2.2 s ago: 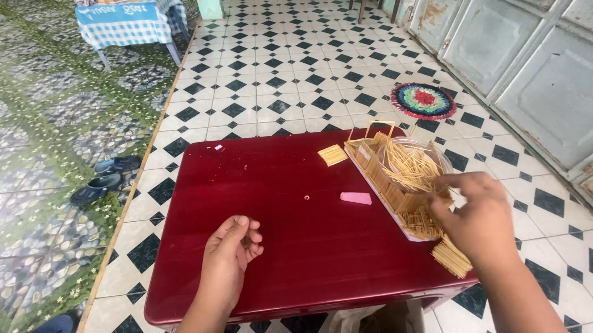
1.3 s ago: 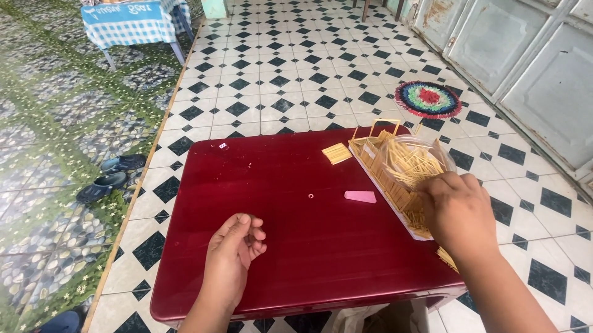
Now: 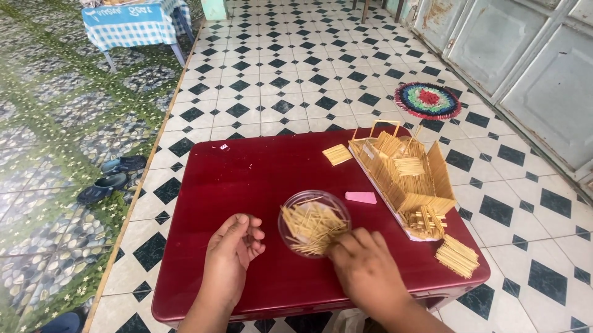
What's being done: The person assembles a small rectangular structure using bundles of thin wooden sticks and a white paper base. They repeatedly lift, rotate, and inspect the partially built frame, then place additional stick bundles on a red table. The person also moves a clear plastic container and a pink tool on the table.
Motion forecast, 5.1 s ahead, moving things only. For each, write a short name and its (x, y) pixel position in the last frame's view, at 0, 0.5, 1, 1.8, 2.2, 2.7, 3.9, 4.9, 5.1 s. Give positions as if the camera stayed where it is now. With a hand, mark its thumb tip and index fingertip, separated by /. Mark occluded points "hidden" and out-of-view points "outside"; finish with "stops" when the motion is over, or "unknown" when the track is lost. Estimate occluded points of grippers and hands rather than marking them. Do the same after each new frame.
clear plastic container of sticks: (314, 223) (326, 230) stops
wooden stick structure on white paper base: (404, 182) (404, 182) (404, 182) (430, 173) (436, 173) (431, 174) (436, 173) (306, 222) (284, 214)
left hand: (246, 218)/(257, 222) (250, 219)/(260, 223) (337, 231)/(334, 208) (426, 190)/(402, 189) (419, 189)/(393, 185) (393, 176)/(383, 181) (401, 184)/(399, 186) (180, 214)/(275, 192) (181, 215)/(264, 194)
right hand: (336, 255)/(331, 251) (419, 215)/(407, 200) (471, 183)/(453, 190) (454, 179)/(447, 192) (457, 170)/(445, 183) (462, 168)/(446, 181) (454, 190)/(448, 193) (375, 217)/(358, 226) (383, 199)/(341, 205)

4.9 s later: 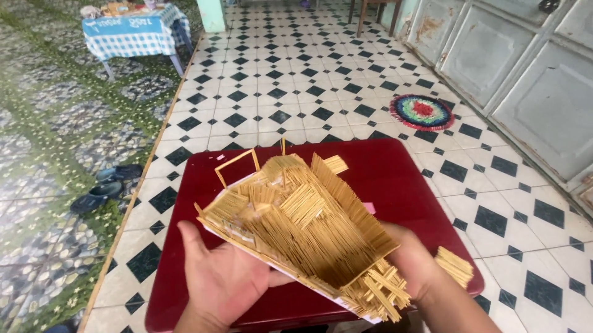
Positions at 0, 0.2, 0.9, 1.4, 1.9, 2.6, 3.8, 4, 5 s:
clear plastic container of sticks: (309, 237) (309, 237) (309, 237) (309, 237) (309, 237) (309, 237) (309, 237) (309, 237) (291, 235)
wooden stick structure on white paper base: (301, 233) (290, 230) (294, 224) (293, 225) (293, 226) (297, 225) (301, 223) (304, 224) (210, 182)
left hand: (176, 224)/(271, 203) (177, 225)/(261, 205) (197, 225)/(255, 209) (201, 231)/(247, 213) (199, 231)/(247, 214) (206, 232)/(246, 216) (227, 240)/(246, 230) (238, 243)/(263, 223) (175, 233)/(179, 198)
right hand: (370, 227)/(354, 236) (379, 210)/(337, 215) (399, 208)/(361, 218) (402, 204)/(353, 212) (401, 210)/(365, 218) (400, 208)/(370, 217) (402, 203)/(371, 197) (404, 201)/(373, 189) (278, 279)/(296, 196)

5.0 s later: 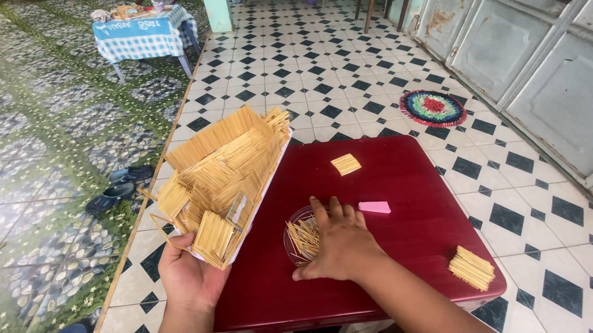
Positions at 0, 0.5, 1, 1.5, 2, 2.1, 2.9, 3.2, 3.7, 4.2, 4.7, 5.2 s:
clear plastic container of sticks: (308, 236) (327, 211) (393, 174) (405, 178) stops
wooden stick structure on white paper base: (225, 183) (224, 184) (235, 187) (251, 196) (255, 199) (258, 199) (303, 188) (307, 183) (309, 164) (315, 167) (244, 193) (302, 219)
left hand: (193, 235)/(195, 200) (197, 238)/(197, 201) (212, 240)/(208, 199) (230, 236)/(217, 204) (236, 232)/(231, 202) (238, 234)/(234, 202) (285, 241)/(301, 207) (298, 235)/(322, 206) (304, 225)/(330, 199) (299, 227)/(328, 201) (221, 242)/(210, 208) (262, 258)/(260, 222)
right hand: (295, 281)/(312, 197) (314, 252)/(331, 180) (366, 185)/(408, 153) (401, 232)/(402, 207) (377, 252)/(368, 233) (379, 252)/(368, 232) (376, 253)/(364, 234) (376, 250)/(366, 233) (380, 249)/(368, 231) (381, 245)/(369, 230) (385, 241)/(373, 229) (410, 221)/(376, 207)

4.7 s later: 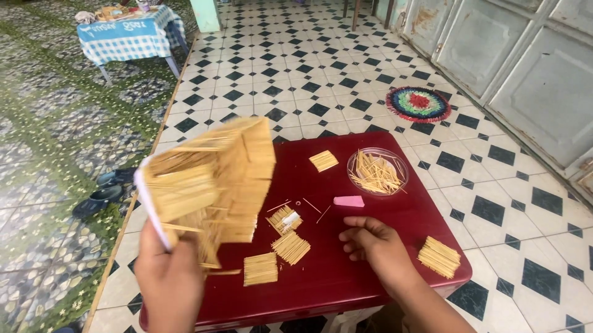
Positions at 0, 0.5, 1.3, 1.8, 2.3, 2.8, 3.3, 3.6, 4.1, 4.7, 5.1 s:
wooden stick structure on white paper base: (211, 190) (272, 214) (294, 222) (295, 224) (297, 223) (298, 240) (293, 246) (292, 247) (292, 245) (293, 244) (297, 242)
small square stick panel: (183, 191) (183, 191) (183, 191) (183, 191) (183, 191) (183, 191) (223, 247) (225, 249) (227, 248) (225, 246) (217, 234)
left hand: (188, 238)/(178, 205) (231, 253)/(232, 218) (235, 242)/(251, 228) (236, 244)/(243, 229) (237, 247)/(248, 223) (235, 254)/(226, 210) (254, 270)/(242, 218) (245, 269)/(241, 222) (245, 270)/(242, 222) (238, 267)/(237, 224) (229, 255)/(227, 215)
right hand: (354, 232)/(343, 222) (372, 212)/(345, 200) (361, 218)/(337, 213) (362, 217)/(339, 214) (362, 217)/(338, 206) (360, 217)/(336, 214) (356, 220)/(331, 218) (355, 221)/(331, 217) (354, 221)/(330, 219) (357, 219)/(333, 215) (359, 218)/(335, 215)

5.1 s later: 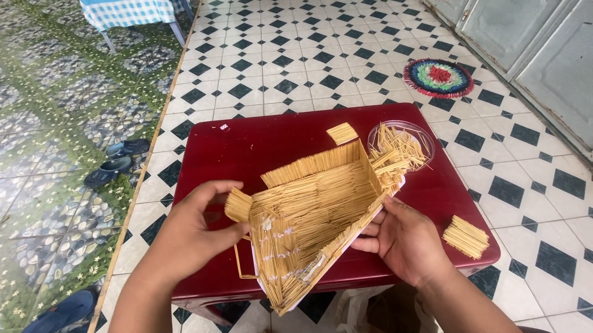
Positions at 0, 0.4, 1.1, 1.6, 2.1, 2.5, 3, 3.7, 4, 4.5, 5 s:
wooden stick structure on white paper base: (317, 217) (324, 208) (464, 124) (448, 129) (452, 128) (452, 130) (451, 131) (443, 133) stops
small square stick panel: (238, 205) (212, 183) (282, 171) (291, 141) (296, 137) stops
small square stick panel: hidden hidden (279, 242) (279, 242) (279, 242) (281, 243) (270, 185) (264, 139) stops
small square stick panel: hidden hidden (309, 222) (309, 222) (309, 222) (309, 222) (309, 222) (309, 222) (309, 222) (312, 224) (322, 228)
left hand: (247, 229)/(244, 187) (210, 204)/(205, 164) (296, 187)/(275, 161) (297, 149)/(285, 131) (295, 214)/(286, 182) (281, 261)/(286, 218) (267, 181)/(272, 180) (263, 120)/(246, 122) (307, 206)/(287, 194) (322, 241)/(290, 219) (318, 239)/(307, 215)
right hand: (386, 194)/(358, 190) (396, 192)/(369, 188) (532, 155)/(505, 136) (514, 154)/(486, 136) (516, 154)/(487, 135) (516, 157)/(489, 137) (515, 157)/(488, 137) (508, 155)/(481, 138) stops

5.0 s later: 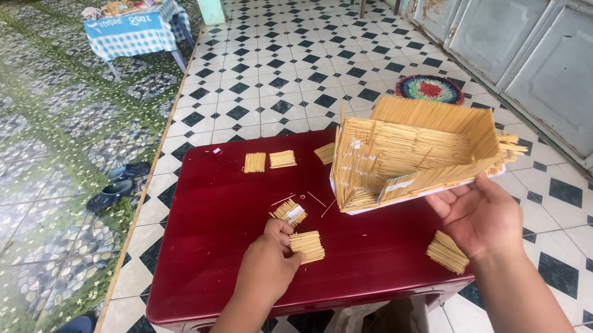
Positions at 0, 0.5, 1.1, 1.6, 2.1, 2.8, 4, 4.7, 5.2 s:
wooden stick structure on white paper base: (417, 154) (417, 155) (409, 160) (408, 161) (408, 162) (451, 141) (444, 141) (438, 143) (440, 144)
small square stick panel: (283, 159) (283, 159) (283, 159) (283, 159) (283, 159) (283, 159) (281, 154) (291, 147) (291, 147)
small square stick panel: (307, 247) (287, 183) (286, 180) (286, 180) (286, 180) (286, 180) hidden (287, 176) (285, 171)
stick panel with white paper strip: (290, 214) (290, 214) (294, 215) (295, 218) (256, 182) stops
left hand: (303, 258)/(292, 234) (281, 182)/(271, 174) (301, 208)/(280, 200) (306, 232)/(287, 211) (253, 173)/(246, 183) (258, 245)/(260, 241) (325, 171)/(296, 152) (316, 194)/(290, 176) (334, 174)/(309, 164)
right hand: (478, 174)/(452, 157) (478, 176)/(451, 160) (473, 174)/(447, 158) (473, 175)/(447, 158) (473, 175)/(446, 159) (508, 176)/(488, 153) (503, 170)/(484, 149) (496, 171)/(477, 150) (495, 171)/(476, 151)

